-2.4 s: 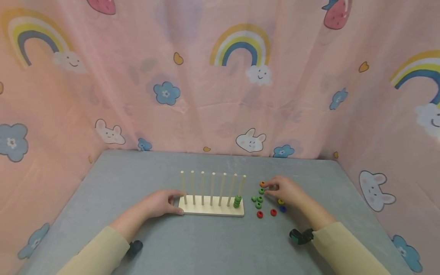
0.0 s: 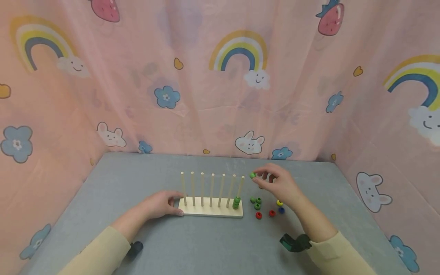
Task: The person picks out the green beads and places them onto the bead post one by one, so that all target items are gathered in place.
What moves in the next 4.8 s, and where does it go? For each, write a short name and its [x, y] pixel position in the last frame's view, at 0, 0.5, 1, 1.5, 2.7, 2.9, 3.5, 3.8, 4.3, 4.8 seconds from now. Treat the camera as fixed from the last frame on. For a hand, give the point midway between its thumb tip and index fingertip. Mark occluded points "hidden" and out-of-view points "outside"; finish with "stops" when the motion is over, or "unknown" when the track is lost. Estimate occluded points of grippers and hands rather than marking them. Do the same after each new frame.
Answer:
green bead: [253, 176] [246, 175] [243, 176] [241, 181] [238, 197] stops
right hand: [258, 177] [252, 175] [248, 177] [246, 182] [245, 195] [250, 193] [267, 195] [267, 197] stops

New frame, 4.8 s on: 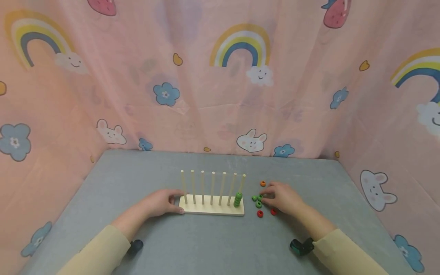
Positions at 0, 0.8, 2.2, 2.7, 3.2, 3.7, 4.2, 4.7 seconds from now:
green bead: [260, 198] [260, 188] [246, 175] [244, 176] [241, 186] [239, 193] stops
right hand: [266, 198] [267, 189] [253, 175] [249, 176] [248, 188] [246, 194] [250, 191] [260, 197]

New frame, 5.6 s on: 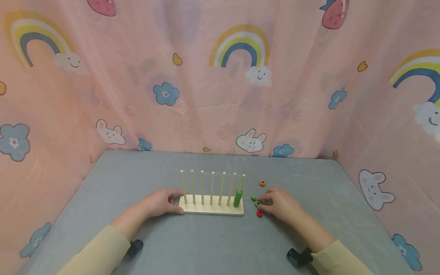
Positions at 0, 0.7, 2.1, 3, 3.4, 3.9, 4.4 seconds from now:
green bead: [258, 204] [258, 202] [251, 175] [245, 174] [244, 175] [242, 182] [240, 188]
right hand: [264, 205] [264, 203] [257, 176] [249, 176] [248, 176] [248, 184] [246, 190]

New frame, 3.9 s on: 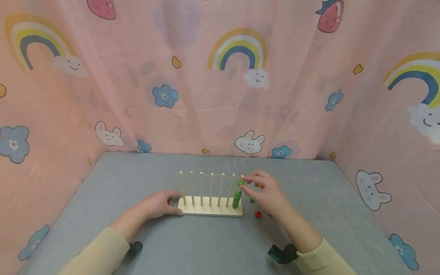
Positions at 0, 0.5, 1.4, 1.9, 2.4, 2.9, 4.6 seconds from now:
green bead: [252, 200] [252, 200] [252, 200] [252, 200] [252, 200] [253, 199] [256, 191]
right hand: [246, 185] [245, 191] [252, 189] [264, 192] [261, 198] [257, 200] [260, 192]

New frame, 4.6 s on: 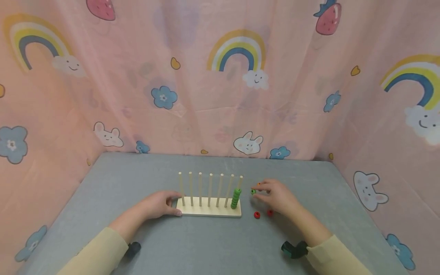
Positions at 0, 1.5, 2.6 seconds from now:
green bead: [254, 192] [243, 175] [239, 185]
right hand: [258, 192] [247, 175] [244, 185]

